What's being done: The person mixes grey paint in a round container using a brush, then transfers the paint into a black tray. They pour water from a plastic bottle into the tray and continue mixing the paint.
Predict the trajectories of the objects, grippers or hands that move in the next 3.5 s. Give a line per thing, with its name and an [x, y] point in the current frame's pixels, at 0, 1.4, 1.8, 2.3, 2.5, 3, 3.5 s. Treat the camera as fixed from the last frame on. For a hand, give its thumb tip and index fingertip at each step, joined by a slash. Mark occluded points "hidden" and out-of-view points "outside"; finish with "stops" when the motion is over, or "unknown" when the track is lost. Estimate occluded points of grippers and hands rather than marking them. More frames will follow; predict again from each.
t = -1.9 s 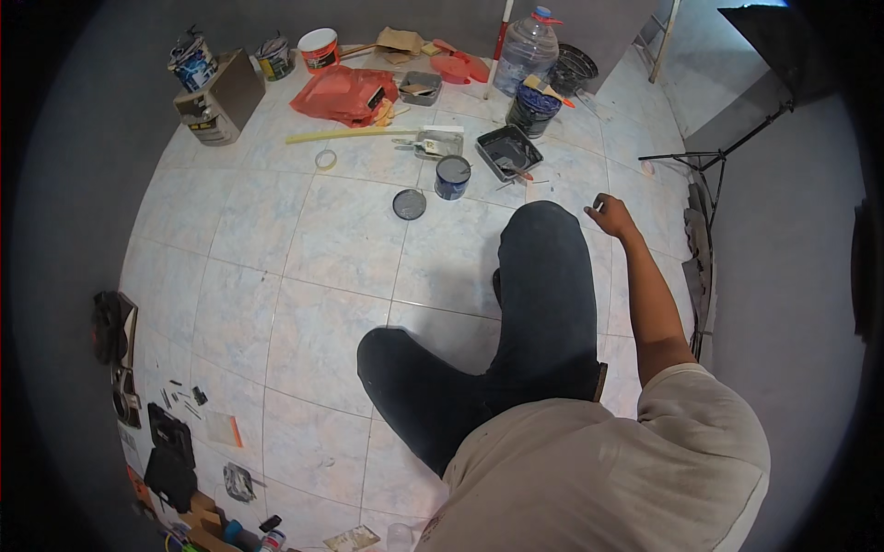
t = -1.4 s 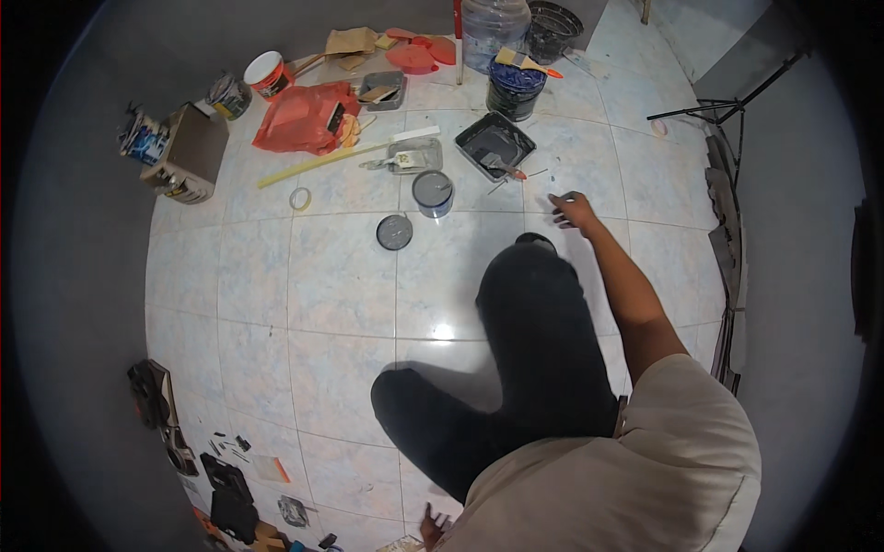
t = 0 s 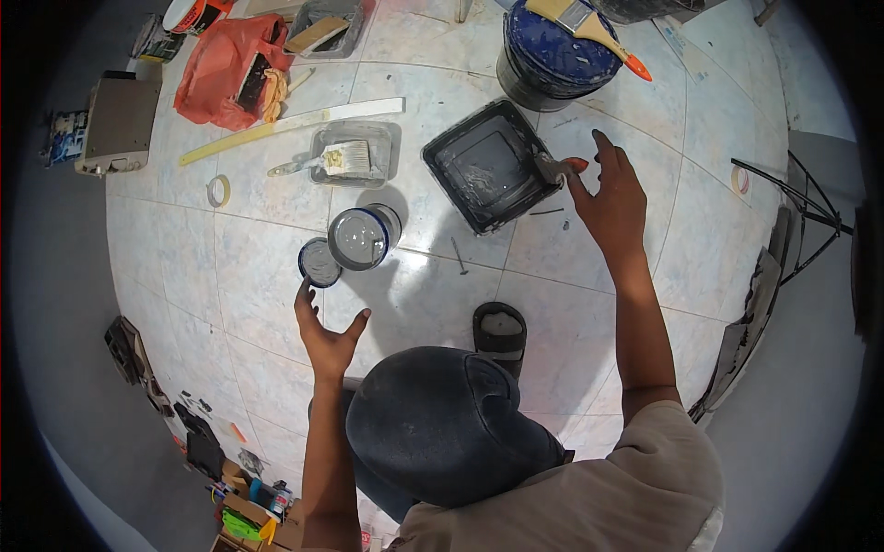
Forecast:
small blue can of grey paint: [363, 236] [399, 232] [452, 183] [456, 174] [454, 172] [457, 165] [462, 169]
thin metal stirring stick: hidden [451, 260] [514, 206] [514, 149] [491, 131] [496, 127] [496, 141]
left hand: [364, 312]/[311, 279] [424, 259]/[374, 201] [450, 222]/[421, 143] [453, 210]/[434, 130] [452, 208]/[432, 131] [449, 203]/[436, 124] [448, 205]/[445, 124]
right hand: [573, 175]/[598, 135] [451, 266]/[446, 246] [523, 215]/[530, 200] [506, 157]/[507, 144] [494, 146]/[494, 138] [498, 132]/[498, 127] [498, 139]/[495, 134]

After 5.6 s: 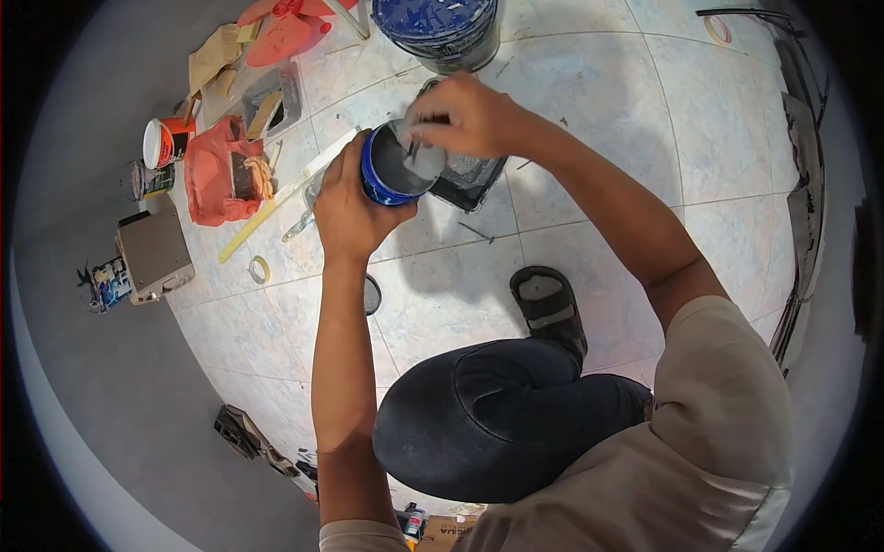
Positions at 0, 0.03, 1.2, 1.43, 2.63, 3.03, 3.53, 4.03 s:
thin metal stirring stick: [414, 137] [411, 128] [399, 115] [400, 121] [409, 130] [403, 118] [405, 128] [410, 143]
right hand: [416, 120]/[412, 117] [416, 114]/[412, 112] [412, 120]/[405, 118] [413, 114]/[408, 112] [411, 127]/[411, 123] [420, 124]/[416, 121] [408, 139]/[411, 132] [411, 135]/[408, 129]

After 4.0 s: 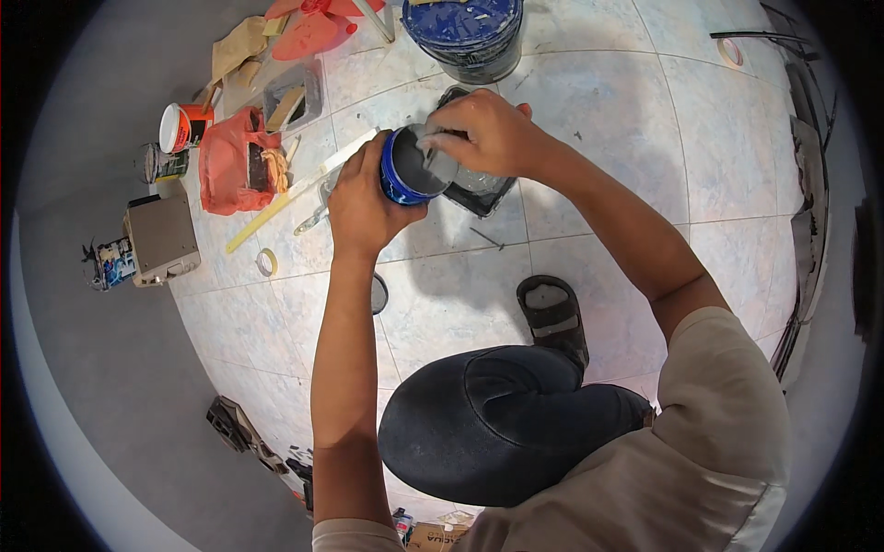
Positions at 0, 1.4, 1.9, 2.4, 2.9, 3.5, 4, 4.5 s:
small blue can of grey paint: [418, 164] [418, 162] [420, 162] [421, 162] [425, 165] [417, 159] [399, 166] [398, 157]
thin metal stirring stick: [431, 146] [441, 145] [436, 151] [430, 136] [431, 129] [442, 128] [445, 135] [452, 187]
right hand: [432, 138]/[429, 133] [446, 132]/[448, 128] [442, 135]/[445, 127] [443, 127]/[446, 117] [436, 127]/[443, 122] [450, 124]/[454, 114] [462, 137]/[467, 126] [505, 231]/[482, 215]

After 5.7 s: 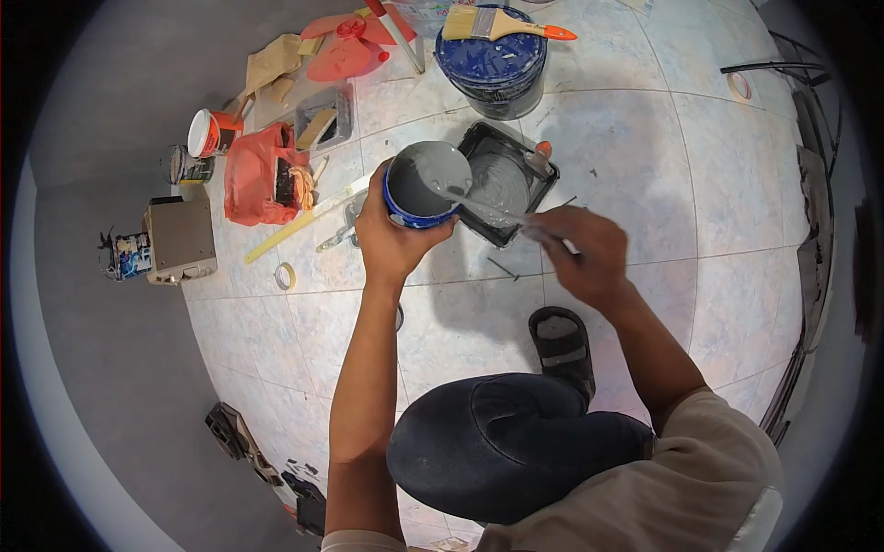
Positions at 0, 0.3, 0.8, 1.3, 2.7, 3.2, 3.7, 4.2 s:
small blue can of grey paint: [427, 184] [449, 199] [452, 188] [457, 178] [386, 250] [415, 282] [409, 290] [409, 290]
thin metal stirring stick: [497, 215] [507, 146] [514, 161] [531, 174] [521, 201] [494, 210] [505, 186] [514, 208]
left hand: [454, 216]/[399, 163] [457, 233]/[413, 170] [456, 222]/[419, 158] [458, 213]/[420, 151] [433, 261]/[380, 236] [460, 286]/[409, 271] [467, 320]/[419, 305] [416, 323]/[348, 302]
right hand: [538, 224]/[535, 211] [528, 157]/[528, 143] [526, 171]/[527, 162] [543, 176]/[544, 171] [533, 210]/[531, 201] [507, 204]/[506, 201] [509, 177]/[510, 172] [531, 203]/[529, 193]

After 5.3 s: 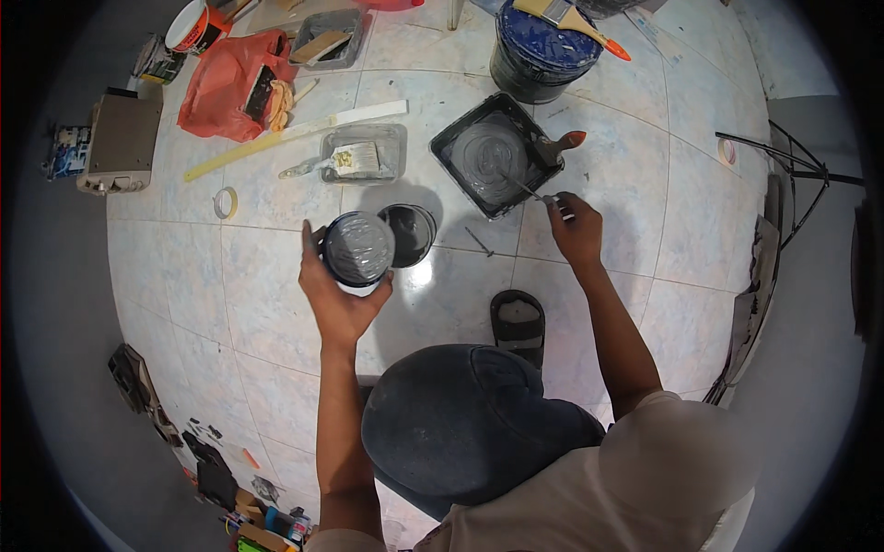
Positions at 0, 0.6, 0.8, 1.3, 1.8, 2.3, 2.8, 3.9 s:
round blue can lid: [358, 248] [428, 264] [435, 263] [400, 237] [395, 233] [388, 238] stops
black square paint tray: [496, 155] [496, 155] [496, 155] [496, 155] [496, 155] [496, 155] [496, 155] [520, 162]
left hand: [384, 273]/[306, 224] [447, 307]/[368, 218] [453, 309]/[368, 216] [418, 298]/[344, 247] [414, 270]/[375, 239] [400, 274]/[372, 239] [404, 334]/[391, 314] [460, 330]/[444, 305]
right hand: [551, 203]/[556, 197] [474, 224]/[415, 236] [487, 228]/[414, 234] [416, 273]/[379, 221] [400, 273]/[371, 230] [389, 272]/[364, 237] [565, 195]/[581, 176] [562, 190]/[548, 178]

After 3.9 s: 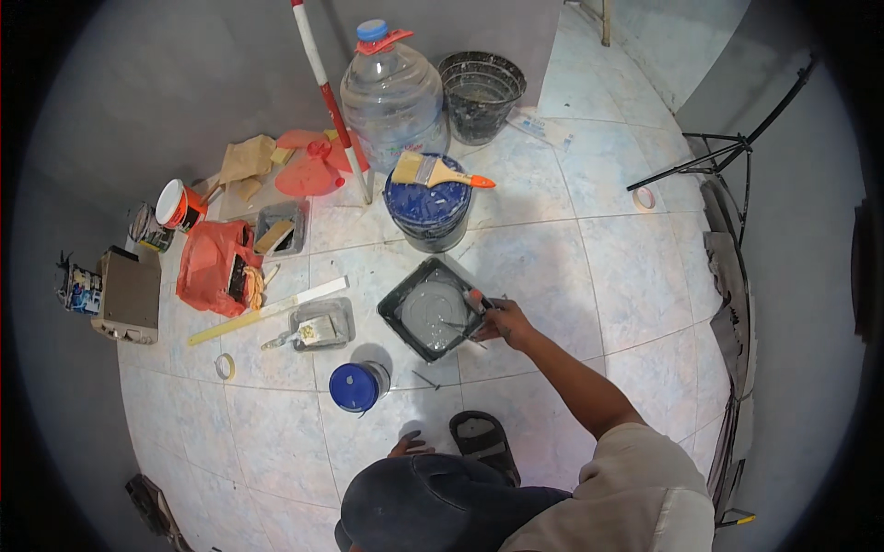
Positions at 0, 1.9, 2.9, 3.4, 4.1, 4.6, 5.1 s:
thin metal stirring stick: [466, 331] [748, 93] [650, 29] [646, 14] outside outside outside
black square paint tray: [432, 308] [711, 52] [632, 12] [634, 2] outside outside outside
paint-stained brush with orange tip: [477, 301] [778, 82] [669, 19] [665, 3] outside outside outside
left hand: [431, 453]/[416, 435] [547, 353]/[517, 334] [603, 77]/[592, 76] [609, 62]/[603, 74] [560, 22]/[561, 37] [568, 43]/[569, 60] [531, 34]/[527, 48]
right hand: [485, 315]/[474, 308] [749, 140]/[735, 133] [664, 60]/[656, 59] [663, 44]/[657, 41] [631, 18]/[624, 18] outside outside

